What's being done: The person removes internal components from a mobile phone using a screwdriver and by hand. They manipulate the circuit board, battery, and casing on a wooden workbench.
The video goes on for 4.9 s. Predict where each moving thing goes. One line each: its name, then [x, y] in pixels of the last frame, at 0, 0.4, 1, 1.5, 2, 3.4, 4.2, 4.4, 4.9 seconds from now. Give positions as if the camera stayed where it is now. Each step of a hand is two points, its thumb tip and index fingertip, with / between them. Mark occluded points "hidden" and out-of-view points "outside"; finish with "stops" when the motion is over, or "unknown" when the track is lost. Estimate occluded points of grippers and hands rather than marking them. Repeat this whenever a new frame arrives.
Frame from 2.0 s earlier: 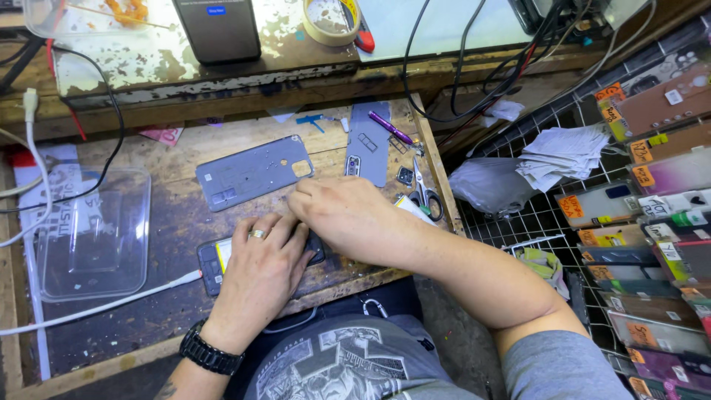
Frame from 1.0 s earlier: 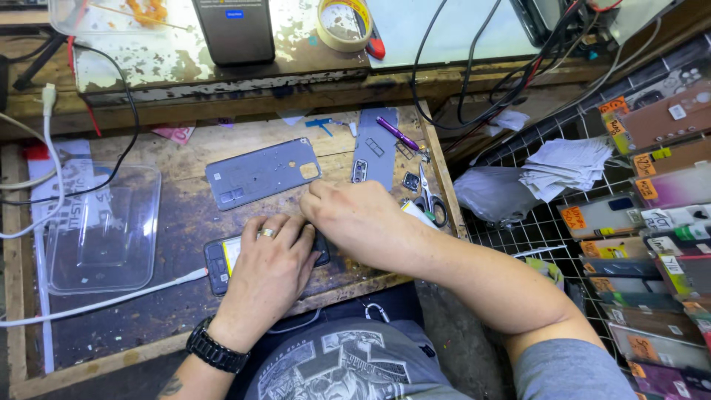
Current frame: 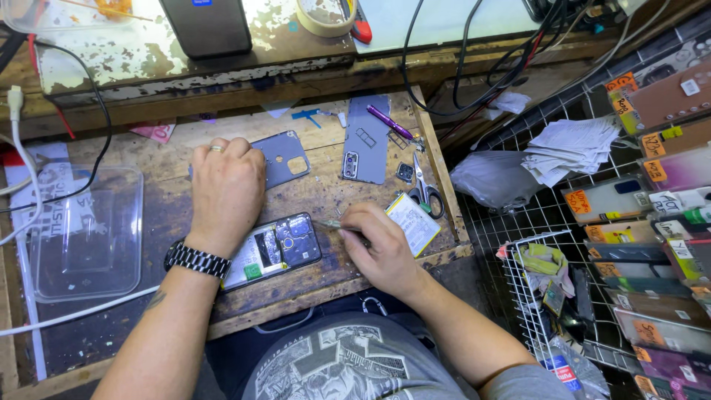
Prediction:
slim metal precision screwdriver: [349, 229] [359, 221] [349, 221] [344, 223] [325, 231] hidden hidden hidden [348, 218]
left hand: [258, 164]/[254, 171] [269, 202]/[265, 200] [295, 249]/[291, 236] [297, 255]/[295, 243] [297, 252]/[300, 226] [296, 264]/[278, 228] [296, 263]/[278, 227] [293, 260]/[279, 226] [262, 164]/[259, 163]
right hand: [343, 233]/[346, 224] [353, 231]/[364, 207] [342, 237]/[362, 196] [336, 242]/[350, 196] [316, 241]/[316, 209] [308, 240]/[305, 229] [310, 233]/[307, 223] [304, 246]/[303, 235] [351, 225]/[352, 215]

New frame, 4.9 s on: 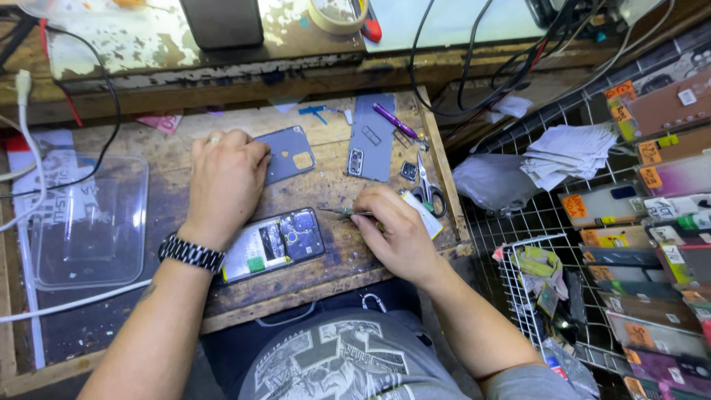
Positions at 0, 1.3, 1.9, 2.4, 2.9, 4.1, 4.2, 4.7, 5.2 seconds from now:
slim metal precision screwdriver: [354, 213] [365, 204] [346, 216] [326, 230] hidden hidden hidden hidden hidden
left hand: [269, 158]/[266, 156] [310, 237]/[305, 236] [319, 242]/[314, 238] [300, 254]/[313, 233] [304, 253]/[311, 234] [301, 262]/[291, 233] [301, 262]/[290, 235] [300, 263]/[291, 236] [284, 248]/[275, 228]
right hand: [357, 221]/[359, 211] [355, 221]/[382, 172] [339, 234]/[347, 195] [326, 240]/[326, 214] [322, 243]/[318, 223] [320, 241]/[326, 229] [314, 240]/[332, 231] [319, 237]/[331, 231] [313, 243]/[324, 236]

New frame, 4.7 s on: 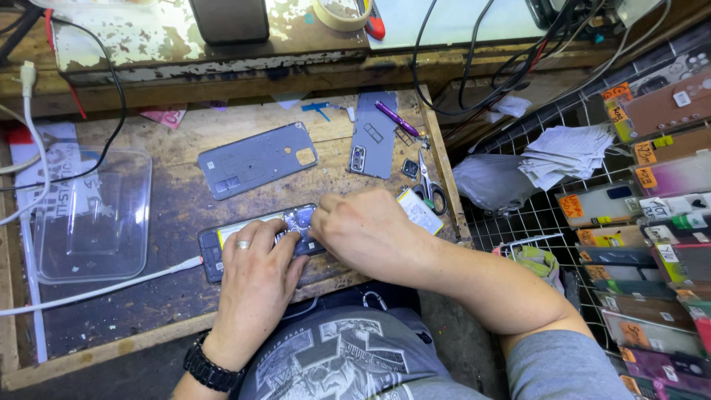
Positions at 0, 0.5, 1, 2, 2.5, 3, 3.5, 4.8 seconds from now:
slim metal precision screwdriver: hidden hidden hidden [367, 206] [365, 210] [363, 210] [340, 239] hidden
left hand: [304, 260]/[295, 233] [288, 245]/[279, 225] [277, 153]/[279, 151] [312, 236]/[307, 231] [316, 246]/[311, 238] [315, 248]/[312, 243] [315, 258]/[317, 246] [284, 264]/[269, 233]
right hand: [324, 235]/[335, 230] [319, 242]/[330, 235] [320, 238]/[325, 232] [359, 226]/[385, 177] [355, 229]/[381, 180] [353, 231]/[375, 182] [337, 249]/[341, 221] [321, 246]/[337, 239]

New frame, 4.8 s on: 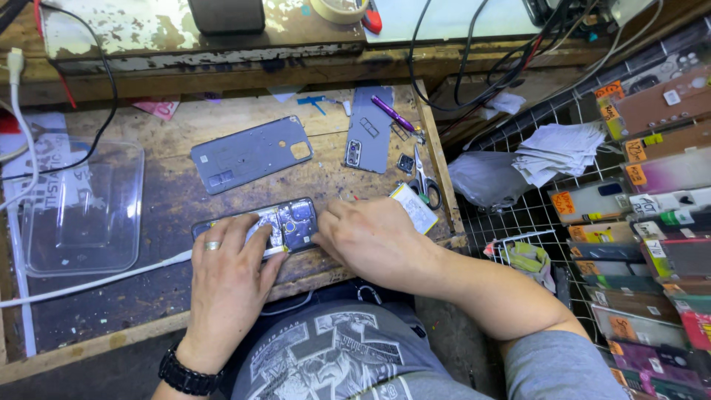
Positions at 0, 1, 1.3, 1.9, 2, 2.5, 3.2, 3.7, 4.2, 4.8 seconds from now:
slim metal precision screwdriver: hidden hidden hidden [367, 201] [364, 202] [353, 213] [349, 212] [346, 212] [335, 225] hidden
left hand: [282, 258]/[267, 226] [265, 177]/[262, 172] [270, 161]/[265, 167] [270, 188]/[280, 191] [271, 204]/[281, 209] [280, 218]/[297, 218] [289, 220]/[299, 227] [299, 229]/[301, 224] [305, 252]/[316, 225] [305, 251]/[305, 225]
right hand: [320, 240]/[337, 232] [322, 246]/[338, 239] [336, 247]/[341, 238] [358, 214]/[378, 176] [354, 218]/[386, 178] [344, 229]/[380, 195] [339, 228]/[364, 194] [335, 226]/[349, 192] [335, 236]/[332, 213] [326, 240]/[326, 222]

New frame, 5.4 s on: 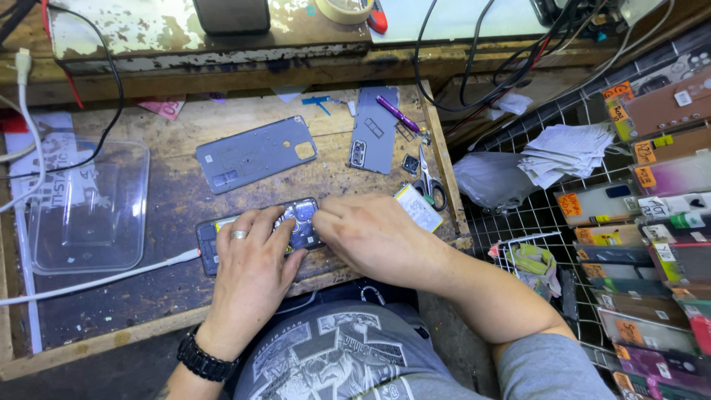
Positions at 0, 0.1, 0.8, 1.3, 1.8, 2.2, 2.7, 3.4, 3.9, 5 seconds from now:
slim metal precision screwdriver: hidden hidden hidden [352, 221] [363, 199] [351, 198] [346, 200] [310, 240] hidden hidden
left hand: [301, 255]/[291, 220] [301, 253]/[291, 220] [293, 237]/[283, 211] [263, 170]/[268, 166] [279, 181]/[270, 186] [299, 227]/[298, 221] [295, 232]/[292, 227] [282, 265]/[293, 243] [281, 268]/[278, 241] [279, 259]/[267, 248]
right hand: [325, 244]/[332, 233] [322, 236]/[339, 228] [345, 230]/[339, 214] [352, 227]/[352, 214] [355, 210]/[370, 181] [344, 211]/[365, 168] [336, 214]/[352, 167] [309, 251]/[309, 226] [303, 263]/[319, 254] [299, 260]/[297, 250]

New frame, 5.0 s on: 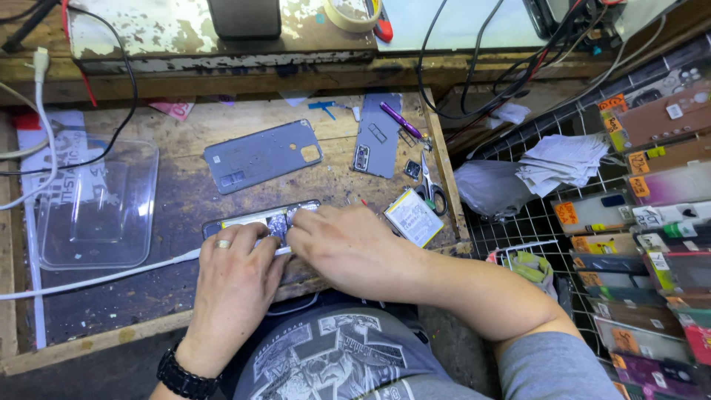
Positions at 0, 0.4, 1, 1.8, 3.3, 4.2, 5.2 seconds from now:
slim metal precision screwdriver: hidden hidden hidden [379, 202] [360, 209] [347, 212] hidden
left hand: [285, 256]/[274, 245] [249, 191]/[248, 184] [260, 155]/[257, 158] [305, 211]/[316, 218] [318, 221]/[318, 216] [308, 238]/[322, 209] [299, 256]/[279, 212]
right hand: [308, 256]/[306, 246] [314, 253]/[315, 243] [333, 239]/[330, 227] [368, 215]/[402, 181] [353, 221]/[370, 191] [340, 218]/[345, 199] [316, 210]/[333, 204]

